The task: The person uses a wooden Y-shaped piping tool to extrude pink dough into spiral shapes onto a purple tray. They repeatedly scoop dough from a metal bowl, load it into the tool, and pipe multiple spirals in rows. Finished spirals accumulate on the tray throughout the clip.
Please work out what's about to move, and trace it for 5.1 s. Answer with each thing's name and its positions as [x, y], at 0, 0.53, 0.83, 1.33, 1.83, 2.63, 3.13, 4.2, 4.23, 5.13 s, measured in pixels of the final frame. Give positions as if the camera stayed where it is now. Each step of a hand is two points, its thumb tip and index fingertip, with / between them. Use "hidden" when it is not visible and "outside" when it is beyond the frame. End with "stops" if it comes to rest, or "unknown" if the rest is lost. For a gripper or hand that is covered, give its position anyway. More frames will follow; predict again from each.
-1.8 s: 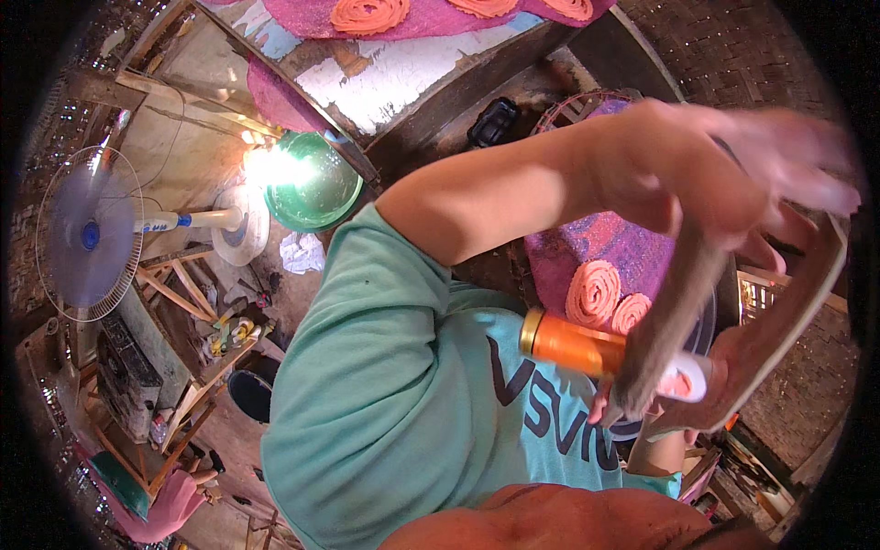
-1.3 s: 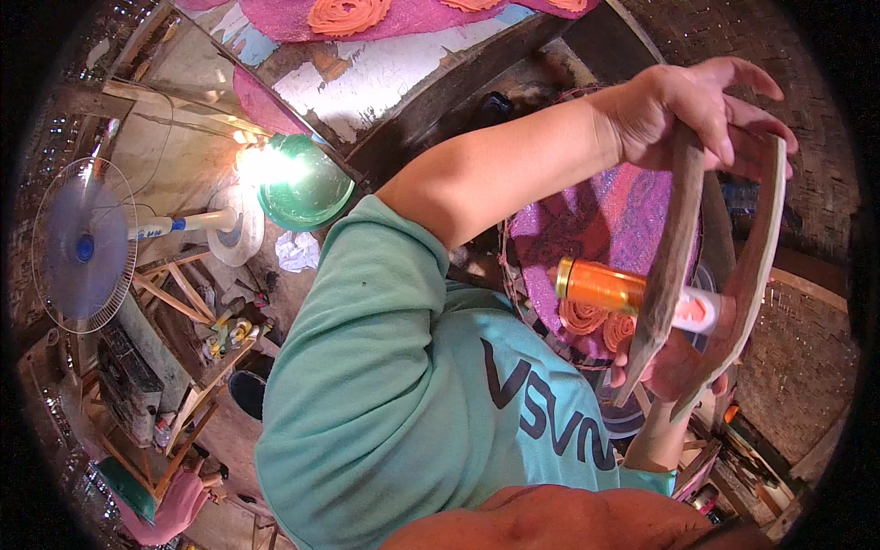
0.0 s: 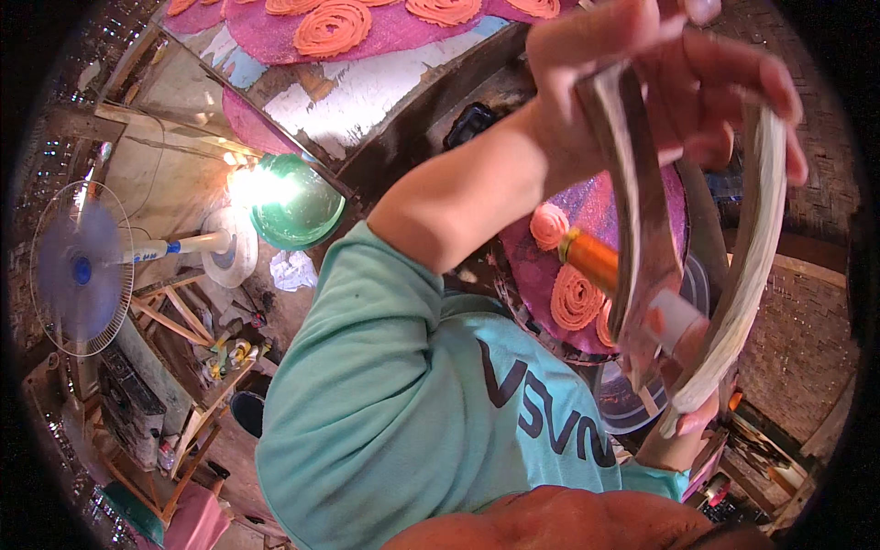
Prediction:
wooden press handle with orange metal barrel: [643, 286] [639, 292] [656, 286] [634, 222] [603, 200] [653, 245] [686, 265] [701, 295] [705, 298] [706, 366]
wooden press handle with white plunger: [736, 309] [716, 321] [711, 329] [693, 265] [665, 247] [710, 292] [724, 319] [731, 349] [733, 351] [721, 405]
round woven tray with purple mat: [594, 234] [594, 234] [594, 234] [594, 234] [594, 234] [594, 234] [594, 234] [594, 234] [685, 257] [571, 228]
left hand: outside/[753, 73] outside/[695, 35] outside/[742, 72] outside [499, 134]/[517, 131] [500, 267]/[512, 230] [500, 296]/[518, 241] [519, 270]/[535, 215] [519, 261]/[531, 202] [554, 74]/[541, 24]
right hand: [707, 421]/[698, 316] [684, 415]/[686, 314] [678, 414]/[686, 309] [653, 359]/[640, 263] [636, 344]/[616, 250] [663, 369]/[668, 280] [687, 381]/[687, 294] [686, 408]/[692, 314] [689, 412]/[696, 315] [657, 452]/[679, 378]

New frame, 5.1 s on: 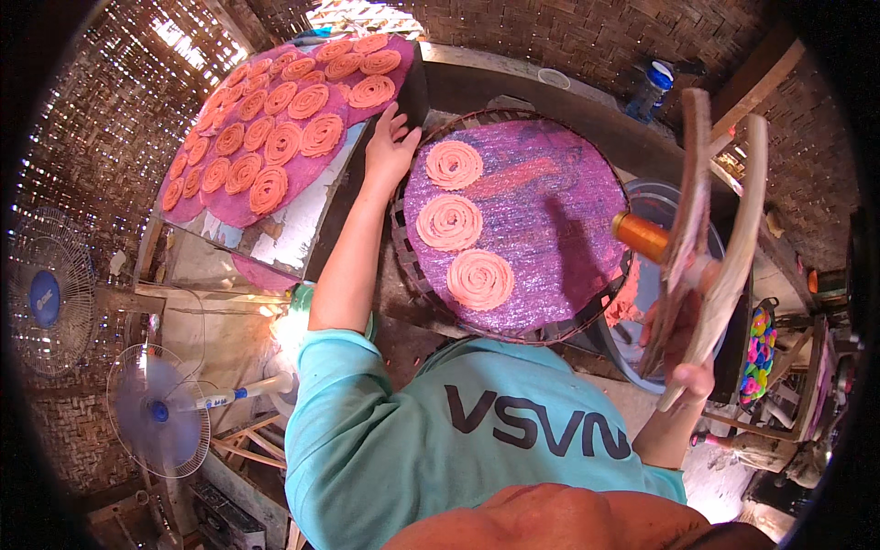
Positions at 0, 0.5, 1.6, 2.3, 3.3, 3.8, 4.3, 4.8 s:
wooden press handle with orange metal barrel: [683, 258] [586, 319] [584, 243] [586, 238] [583, 223] [588, 221] [598, 221] [609, 226]
wooden press handle with white plunger: [729, 282] [660, 309] [630, 240] [641, 248] [623, 230] [627, 222] [636, 225] [643, 235]
left hand: [417, 133]/[389, 105] [480, 43]/[662, 42] [463, 84]/[505, 65] [450, 70]/[506, 32] [563, 173]/[586, 197] [523, 213]/[519, 237] [516, 253]/[506, 258] [517, 295]/[507, 252]
right hand: [680, 373]/[673, 290] [651, 403]/[590, 341] [668, 311]/[628, 290] [661, 337]/[645, 293] [629, 302]/[623, 266] [628, 288]/[624, 255] [637, 288]/[630, 260] [643, 298]/[634, 273]

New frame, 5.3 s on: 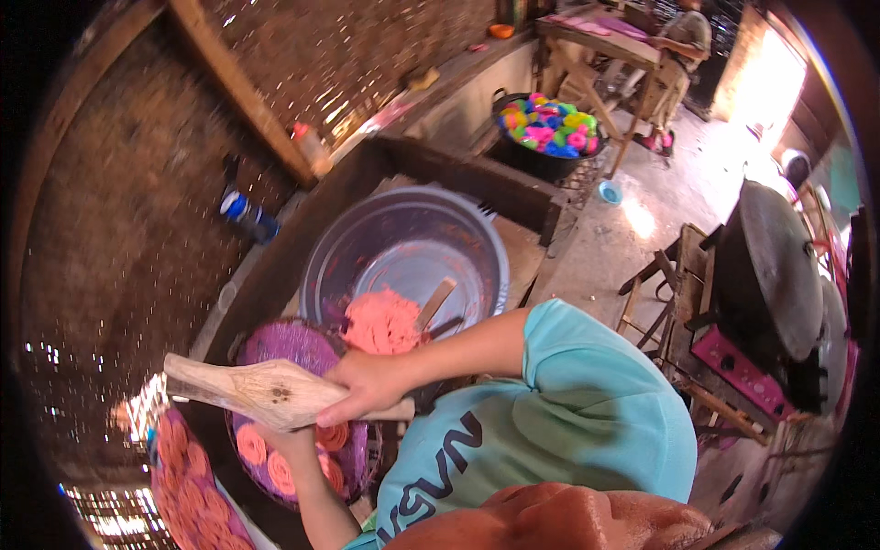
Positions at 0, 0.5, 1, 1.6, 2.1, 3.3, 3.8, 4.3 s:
wooden press handle with orange metal barrel: [261, 415] [379, 387] [352, 347] [176, 379] outside outside outside [228, 463]
wooden press handle with white plunger: [279, 393] [286, 394] [498, 334] [307, 308] [211, 491] [255, 530] [280, 518] [325, 417]
wooden spatula: [435, 302] [435, 302] [435, 302] [435, 302] [457, 312] [450, 293] [459, 311] [402, 244]
left hand: [308, 396]/[279, 385] [380, 349]/[360, 325] [356, 367]/[347, 336] [186, 395]/[190, 358] outside/[181, 532] outside outside [257, 425]/[234, 409]
right hand: [325, 425]/[334, 405] [323, 416]/[296, 386] [462, 348]/[454, 254] [374, 296]/[389, 258] [454, 326]/[455, 320] [451, 295]/[452, 291] [471, 303]/[463, 301] [432, 248]/[431, 266]

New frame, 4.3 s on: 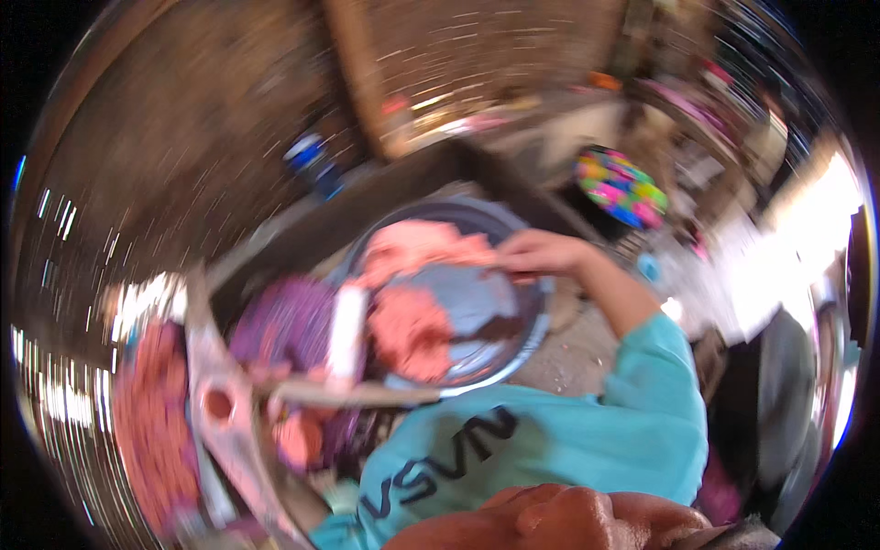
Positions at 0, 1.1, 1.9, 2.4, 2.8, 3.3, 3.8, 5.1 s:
wooden press handle with orange metal barrel: [220, 406] [397, 336] [369, 291] [379, 291] [398, 270] [353, 242] [359, 236] [194, 383]
wooden press handle with white plunger: [341, 392] [434, 350] [416, 325] [429, 332] [351, 247] [409, 265] [408, 244] [307, 378]
wooden spatula: [467, 252] [509, 300] [505, 256] [483, 235] [505, 224] [487, 151] [414, 196] [481, 318]
left hand: [266, 377]/[247, 353] [417, 341]/[406, 293] [390, 299]/[374, 267] [408, 288]/[385, 250] [415, 291]/[389, 249] [375, 258]/[349, 229] [341, 235]/[345, 212] [230, 373]/[221, 351]
right hand: [498, 267]/[486, 281] [561, 326]/[531, 316] [554, 254]/[557, 229] [525, 227]/[559, 203] [457, 267]/[460, 247] [537, 180]/[534, 160] [468, 211]/[478, 193] [467, 319]/[476, 310]

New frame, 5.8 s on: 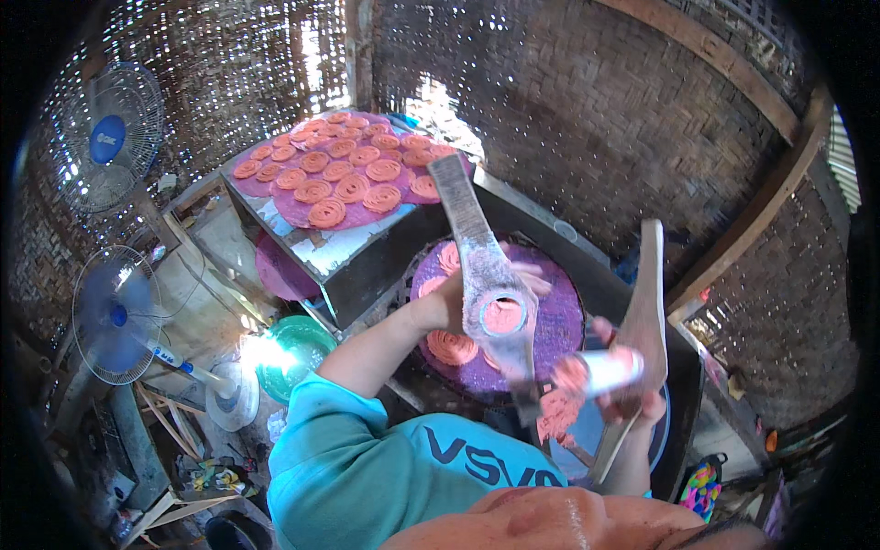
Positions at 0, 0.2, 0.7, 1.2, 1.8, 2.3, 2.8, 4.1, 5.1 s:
wooden press handle with orange metal barrel: [498, 305] [504, 305] [521, 338] [519, 329] [529, 354] [535, 283] [531, 286] [516, 267] [513, 268]
wooden press handle with white plunger: [639, 357] [639, 333] [569, 364] [565, 341] [610, 321] [586, 260] [570, 269] [550, 264] [546, 281]
left hand: [515, 322]/[542, 282] [507, 334]/[525, 300] [522, 368]/[534, 334] [535, 354]/[526, 331] [493, 274]/[594, 135] [525, 196]/[537, 149] [480, 181]/[511, 178] [434, 173]/[472, 159] [499, 267]/[501, 272]
right hand: [652, 397]/[623, 315] [613, 374]/[668, 285] [531, 412]/[571, 377] [534, 408]/[577, 331] [619, 395]/[541, 364] [625, 304]/[556, 305] [614, 324]/[569, 318] [596, 340]/[567, 314] [557, 327]/[549, 296]

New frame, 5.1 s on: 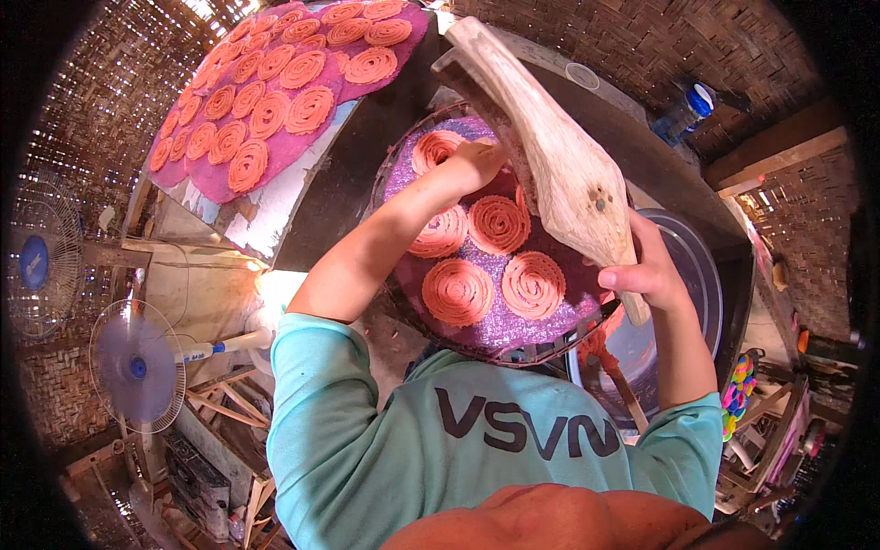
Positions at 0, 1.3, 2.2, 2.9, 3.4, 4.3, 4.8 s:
wooden press handle with orange metal barrel: [523, 172] [651, 264] [649, 248] [663, 263] [656, 271] [646, 204] [666, 216]
wooden press handle with white plunger: [580, 190] [713, 267] [686, 246] [711, 292] [701, 291] [682, 239] [699, 227]
left hand: [501, 145]/[506, 147] [598, 22]/[686, 68] [536, 55]/[610, 86] [534, 42]/[629, 96] [533, 43]/[606, 103] [616, 191]/[606, 212] [607, 234]/[591, 225]
right hand: [603, 282]/[584, 205] [723, 335]/[664, 285] [703, 303]/[662, 286] [708, 361]/[684, 315] [691, 357]/[675, 316] [687, 308]/[672, 278] [705, 292]/[682, 276]

